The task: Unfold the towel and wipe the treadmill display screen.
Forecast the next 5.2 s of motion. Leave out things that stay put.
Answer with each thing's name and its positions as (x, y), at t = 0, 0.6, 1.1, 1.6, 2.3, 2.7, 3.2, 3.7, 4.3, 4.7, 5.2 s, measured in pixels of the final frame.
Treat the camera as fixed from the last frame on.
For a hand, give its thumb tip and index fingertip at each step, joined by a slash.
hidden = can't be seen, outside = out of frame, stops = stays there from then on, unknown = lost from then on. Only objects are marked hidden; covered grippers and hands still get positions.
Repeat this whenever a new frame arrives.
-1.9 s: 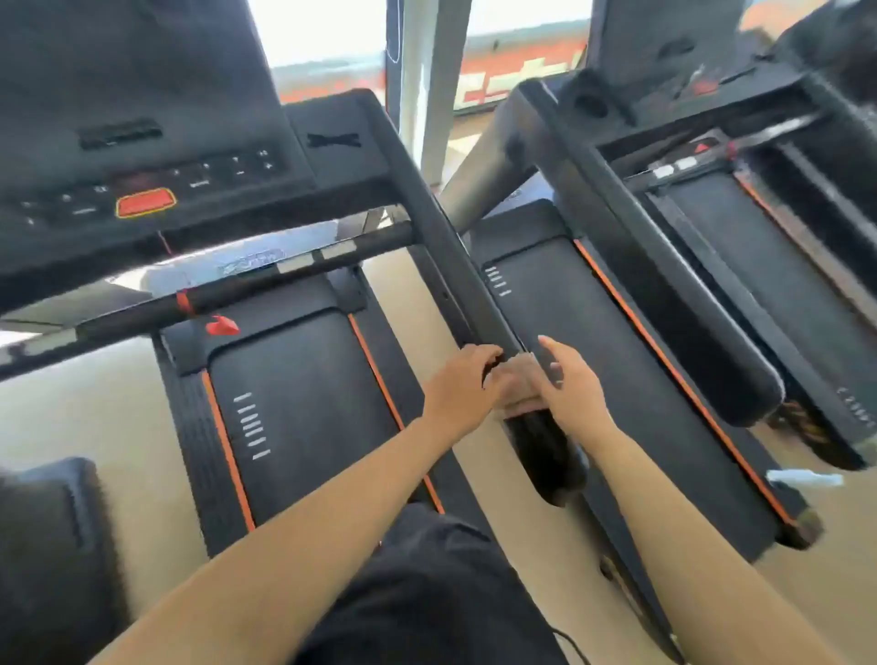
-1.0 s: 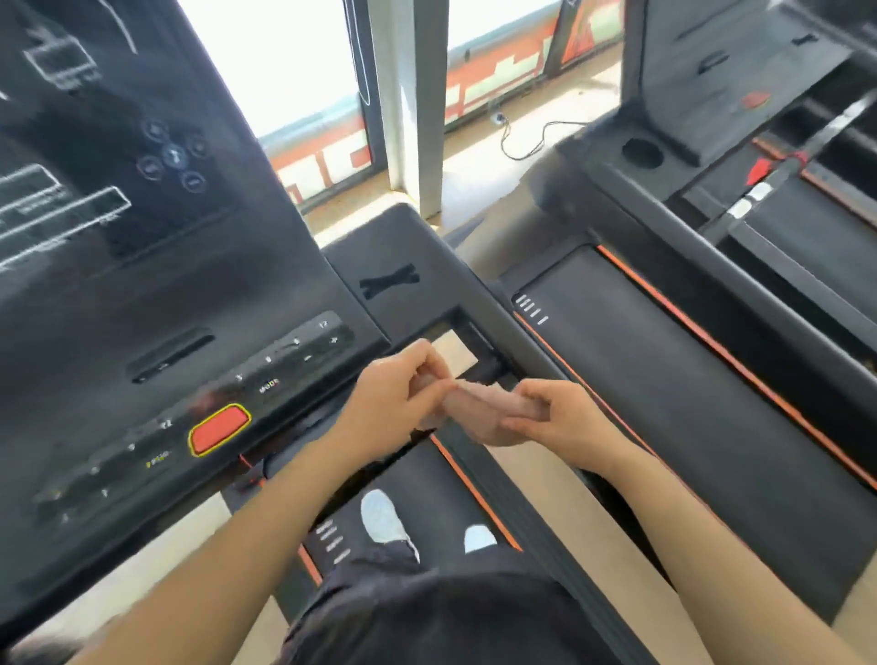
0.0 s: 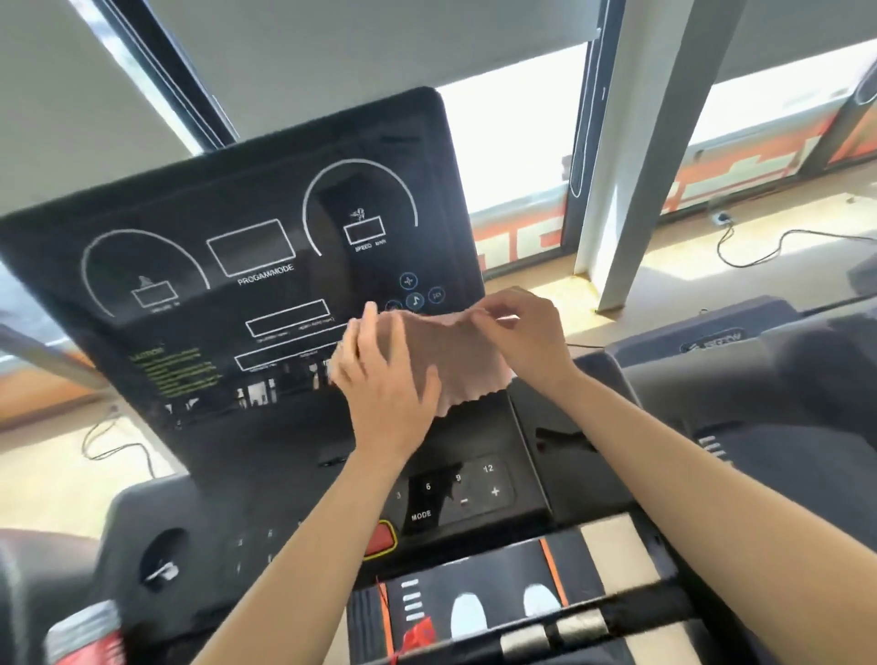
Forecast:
pink towel: (441, 359) (441, 328) (394, 182) (390, 174) (393, 322) (384, 260) (316, 180) (335, 336) (233, 232) (222, 301) (199, 330)
left hand: (429, 369)/(397, 320) (462, 355)/(470, 305) (446, 213)/(425, 137) (438, 209)/(414, 126) (421, 358)/(423, 303) (352, 264)/(347, 207) (245, 246)/(193, 197) (235, 327)/(186, 287) (214, 343)/(174, 304) (178, 397)/(130, 400) (173, 413)/(138, 397)
right hand: (476, 315)/(471, 316) (487, 288)/(487, 275) (467, 285)/(474, 220) (450, 287)/(473, 219) (450, 320)/(475, 266) (360, 303)/(362, 246) (275, 250)/(256, 167) (340, 385)/(295, 357) (224, 291)/(175, 239) (223, 362)/(167, 316) (212, 384)/(160, 358)

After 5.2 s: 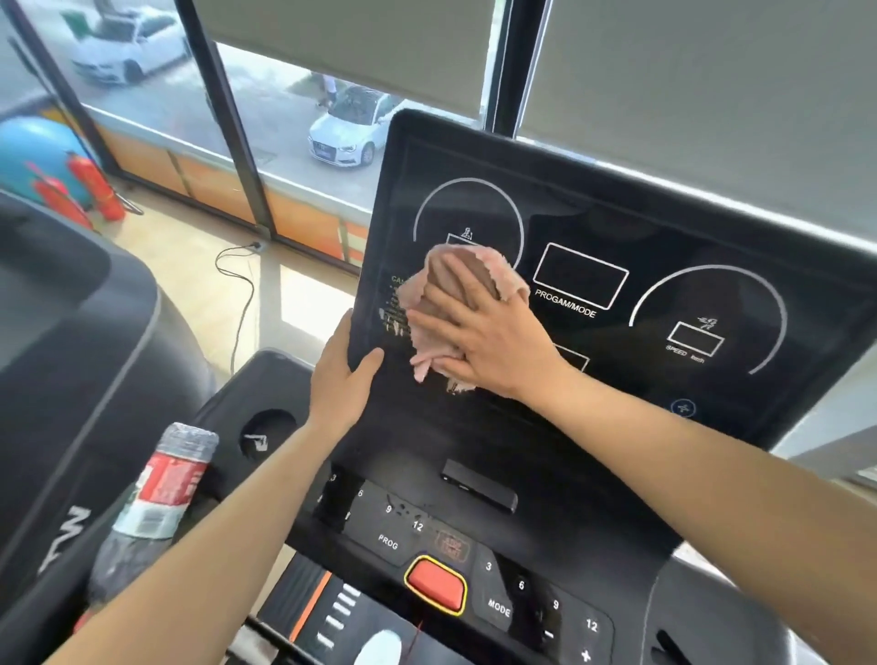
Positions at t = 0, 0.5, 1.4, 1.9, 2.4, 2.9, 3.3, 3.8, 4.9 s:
pink towel: (459, 302) (424, 179) (366, 415) (388, 399) (483, 452) (610, 537) (632, 582) (553, 532) (337, 455)
left hand: (379, 346)/(358, 308) (381, 346)/(352, 307) (380, 435)/(361, 391) (415, 385)/(380, 356) (521, 451)/(481, 412) (658, 598)/(654, 536) (563, 552)/(578, 534) (326, 505)/(303, 476) (284, 529)/(280, 488)
right hand: (433, 352)/(413, 300) (379, 231)/(374, 165) (406, 419)/(395, 423) (572, 498)/(590, 460) (640, 553)/(688, 505) (683, 632)/(716, 584) (647, 626)/(644, 592) (559, 510)/(571, 521) (318, 462)/(323, 416)

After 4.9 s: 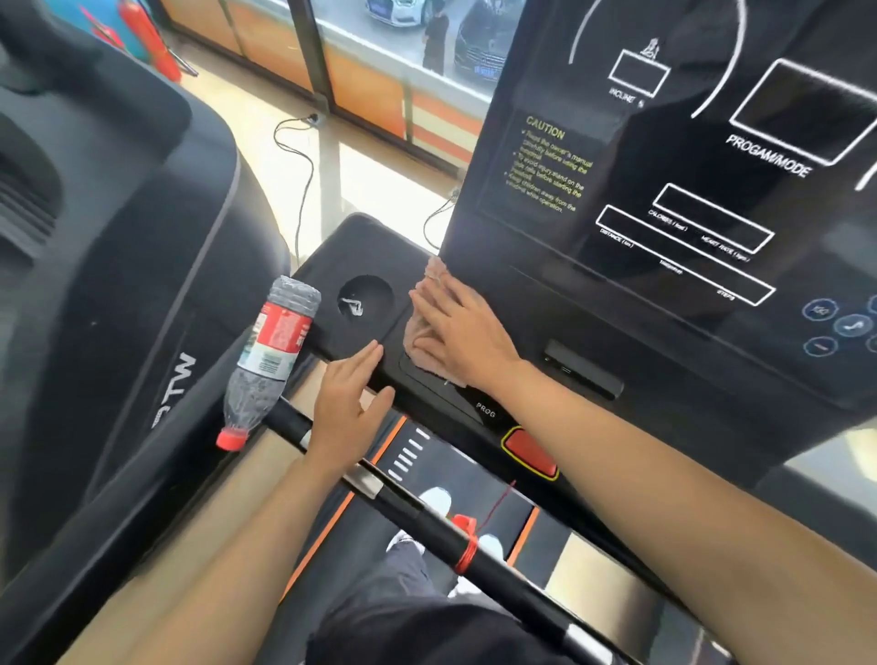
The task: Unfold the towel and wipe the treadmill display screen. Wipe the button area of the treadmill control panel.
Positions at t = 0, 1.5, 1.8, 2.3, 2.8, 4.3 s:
pink towel: (436, 326) (569, 423) (662, 489) (724, 562) (607, 465) outside
left hand: (389, 386)/(381, 351) (569, 458)/(579, 408) (660, 535)/(679, 483) (678, 563)/(721, 532) (406, 519)/(407, 493) outside
right hand: (418, 330)/(422, 286) (670, 566)/(722, 532) (672, 589)/(732, 562) (711, 614)/(754, 593) (573, 492)/(594, 447) outside

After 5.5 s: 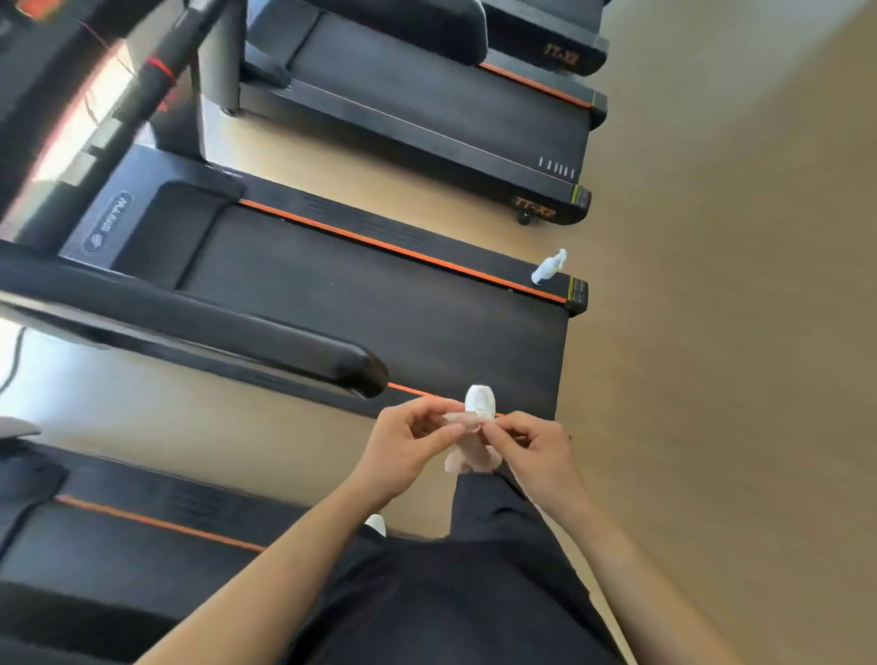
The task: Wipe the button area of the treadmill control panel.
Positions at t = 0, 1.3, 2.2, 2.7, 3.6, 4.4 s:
pink towel: (471, 441) (358, 74) outside outside outside outside
left hand: (461, 428)/(465, 413) (362, 92)/(356, 95) outside outside outside outside
right hand: (485, 426)/(477, 432) (363, 46)/(365, 48) outside outside outside outside

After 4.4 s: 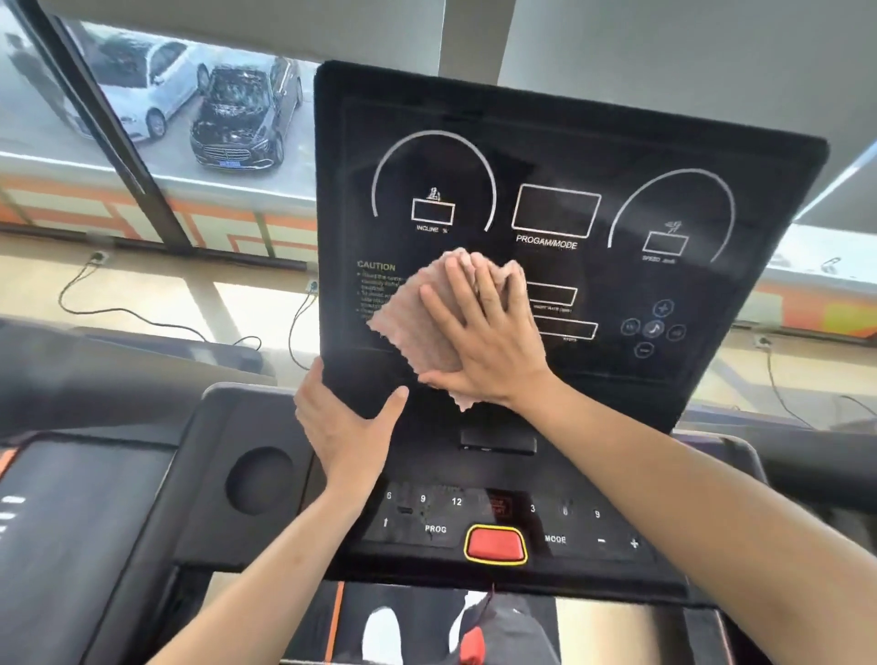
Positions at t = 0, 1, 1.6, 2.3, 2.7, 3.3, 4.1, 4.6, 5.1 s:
pink towel: (445, 318) (583, 243) (624, 284) (691, 308) (654, 410) (617, 436) (539, 410) (444, 401) (369, 413)
left hand: (400, 388)/(318, 363) (447, 418)/(446, 383) (447, 427)/(442, 387) (478, 437)/(476, 391) (473, 434)/(478, 388) (471, 444)/(477, 391) (356, 472)/(347, 424) (349, 500)/(324, 450) (303, 487)/(302, 460)
right hand: (423, 363)/(429, 278) (539, 244)/(611, 197) (586, 270)/(672, 261) (679, 296)/(741, 279) (637, 403)/(706, 375) (581, 437)/(604, 395) (491, 446)/(494, 395) (406, 453)/(396, 400) (359, 458)/(333, 443)

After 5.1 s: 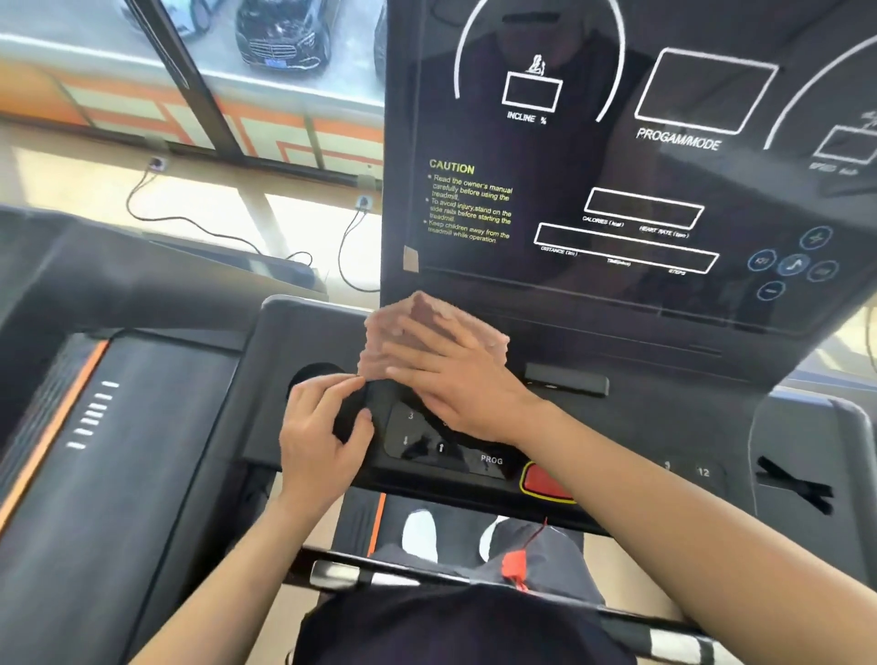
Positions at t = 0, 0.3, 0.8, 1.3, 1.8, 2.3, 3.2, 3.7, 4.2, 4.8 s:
pink towel: (429, 339) (441, 349) (452, 358) (540, 379) (667, 407) (746, 449) (732, 484) (677, 470) (585, 460) (429, 430)
left hand: (360, 406)/(359, 380) (417, 384)/(439, 354) (453, 437)/(476, 375) (549, 469)/(577, 405) (684, 504)/(706, 431) (749, 555)/(777, 504) (583, 571)/(610, 549) (572, 581)/(605, 553) (404, 497)/(380, 439) (353, 514)/(347, 445)
right hand: (417, 383)/(391, 366) (569, 407)/(567, 384) (661, 476)/(693, 445) (682, 499)/(706, 469) (704, 523)/(715, 494) (785, 563)/(797, 543) (736, 510)/(739, 460) (627, 504)/(655, 447) (532, 504)/(570, 439) (391, 487)/(416, 411)

